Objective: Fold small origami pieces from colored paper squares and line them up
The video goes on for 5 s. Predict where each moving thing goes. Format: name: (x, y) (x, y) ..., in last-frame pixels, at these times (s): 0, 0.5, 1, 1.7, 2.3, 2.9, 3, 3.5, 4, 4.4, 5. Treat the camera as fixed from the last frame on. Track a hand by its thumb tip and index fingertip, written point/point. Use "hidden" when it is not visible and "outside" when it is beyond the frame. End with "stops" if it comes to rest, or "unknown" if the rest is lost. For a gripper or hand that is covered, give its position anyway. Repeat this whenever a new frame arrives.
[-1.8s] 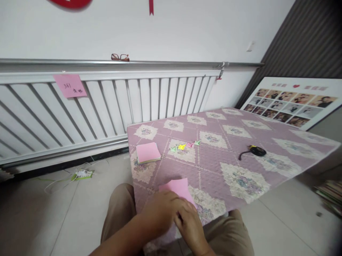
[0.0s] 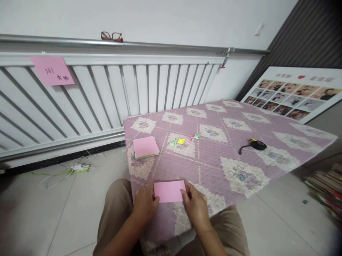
left hand: (156, 197)/(152, 177) (155, 195)/(152, 175) (153, 192)/(152, 174) (152, 190)/(151, 176) (153, 197)/(156, 198) (155, 191)/(153, 195) (155, 191)/(152, 194) (156, 190)/(151, 193) (156, 190)/(151, 193) (155, 191)/(151, 193) (159, 198)/(162, 196)
right hand: (184, 190)/(183, 182) (168, 202)/(165, 195) (165, 201)/(161, 193) (168, 200)/(163, 196) (169, 202)/(168, 204) (168, 195)/(171, 202) (169, 195)/(171, 202) (169, 194)/(172, 201) (169, 194)/(171, 201) (169, 194)/(172, 201) (170, 193)/(171, 197)

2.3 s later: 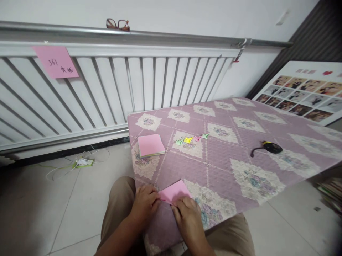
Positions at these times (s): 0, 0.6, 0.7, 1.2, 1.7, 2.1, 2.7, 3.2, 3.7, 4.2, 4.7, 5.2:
left hand: (158, 199)/(161, 200) (160, 193)/(158, 196) (160, 192)/(157, 196) (161, 192)/(156, 194) (161, 191)/(156, 194) (160, 192)/(155, 194) (164, 200)/(167, 198) (165, 203)/(168, 200) (157, 205)/(162, 199) (152, 202)/(157, 197) (152, 202)/(157, 197) (160, 197)/(164, 195)
right hand: (175, 205)/(173, 208) (174, 198)/(177, 205) (175, 197)/(177, 204) (175, 197)/(177, 203) (174, 196)/(177, 204) (174, 196)/(177, 204) (176, 196)/(177, 200) (175, 208)/(169, 200) (171, 212)/(168, 202) (180, 215)/(176, 206) (170, 204)/(167, 199) (172, 200)/(171, 202)

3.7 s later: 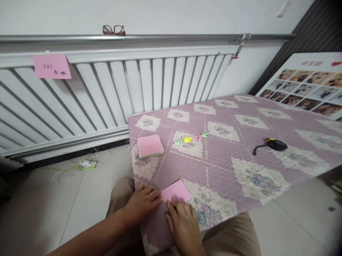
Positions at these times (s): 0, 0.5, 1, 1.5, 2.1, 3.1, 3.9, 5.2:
pink origami paper sheet: (175, 193) (175, 193) (175, 191) (175, 191) (176, 206) (181, 204) (182, 202) (182, 201)
left hand: (156, 205)/(161, 199) (151, 203)/(157, 197) (151, 202)/(156, 198) (158, 197)/(163, 195) (161, 189)/(166, 187) (173, 217)/(175, 217) (170, 199)/(168, 202) (170, 197)/(166, 199)
right hand: (170, 213)/(166, 202) (179, 215)/(174, 206) (168, 204)/(165, 199) (171, 200)/(170, 202) (186, 205)/(189, 202) (184, 219)/(181, 213) (186, 212)/(184, 219) (185, 207)/(187, 216)

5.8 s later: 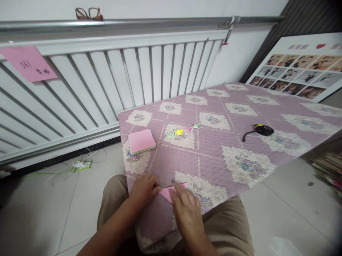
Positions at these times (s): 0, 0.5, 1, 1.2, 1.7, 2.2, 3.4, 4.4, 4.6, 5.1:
left hand: (158, 186)/(155, 186) (163, 200)/(167, 195) (159, 203)/(165, 196) (156, 201)/(162, 195) (154, 200)/(160, 194) (178, 223)/(180, 202) (180, 231)/(182, 199) (167, 227)/(165, 192) (163, 223)/(158, 189) (176, 231)/(173, 198)
right hand: (176, 199)/(170, 191) (175, 200)/(168, 191) (174, 215)/(167, 200) (176, 218)/(169, 202) (183, 218)/(175, 208) (185, 217)/(175, 207) (185, 202)/(183, 187) (176, 209)/(171, 194) (176, 208)/(171, 195) (179, 214)/(171, 198)

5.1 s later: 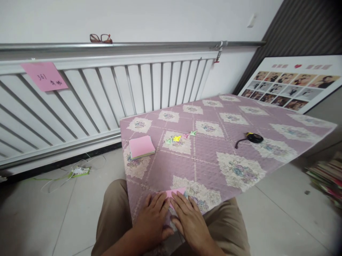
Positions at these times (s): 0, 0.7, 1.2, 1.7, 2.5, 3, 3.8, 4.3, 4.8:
pink origami paper sheet: (171, 196) (173, 197) (173, 196) (172, 196) (177, 187) (173, 195) (162, 210) (164, 216) (166, 213)
left hand: (173, 232)/(170, 200) (173, 238)/(176, 209) (165, 223)/(170, 203) (164, 200)/(163, 199) (157, 185)/(159, 179) (159, 195)/(169, 193) (165, 199)/(165, 204) (166, 199)/(168, 207) (167, 199)/(168, 206)
right hand: (177, 217)/(168, 200) (182, 222)/(175, 212) (175, 209)/(170, 202) (177, 209)/(171, 203) (184, 193)/(185, 199) (182, 196)/(182, 202) (177, 214)/(173, 215) (178, 213)/(171, 217) (175, 206)/(174, 211)

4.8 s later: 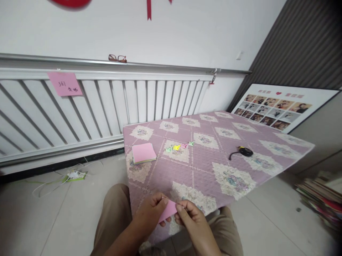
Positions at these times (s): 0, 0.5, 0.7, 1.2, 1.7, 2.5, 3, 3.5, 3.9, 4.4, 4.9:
pink origami paper sheet: (169, 210) (171, 210) (171, 211) (170, 217) (172, 208) (173, 208) (173, 198) (177, 191) (180, 188) (178, 188) (177, 192)
left hand: (170, 198)/(170, 206) (170, 200)/(171, 206) (169, 202)/(169, 209) (169, 204)/(166, 215) (169, 215)/(168, 219) (166, 211)/(164, 216) (165, 195)/(165, 206) (170, 188)/(169, 198) (172, 185)/(172, 193) (173, 188)/(171, 190) (177, 193)/(177, 193)
right hand: (178, 203)/(176, 210) (179, 204)/(179, 214) (177, 205)/(176, 213) (174, 208)/(178, 218) (180, 206)/(183, 216) (172, 213)/(172, 219) (177, 201)/(181, 214) (185, 196)/(189, 208) (188, 195)/(192, 206) (180, 190)/(180, 198) (177, 195)/(180, 201)

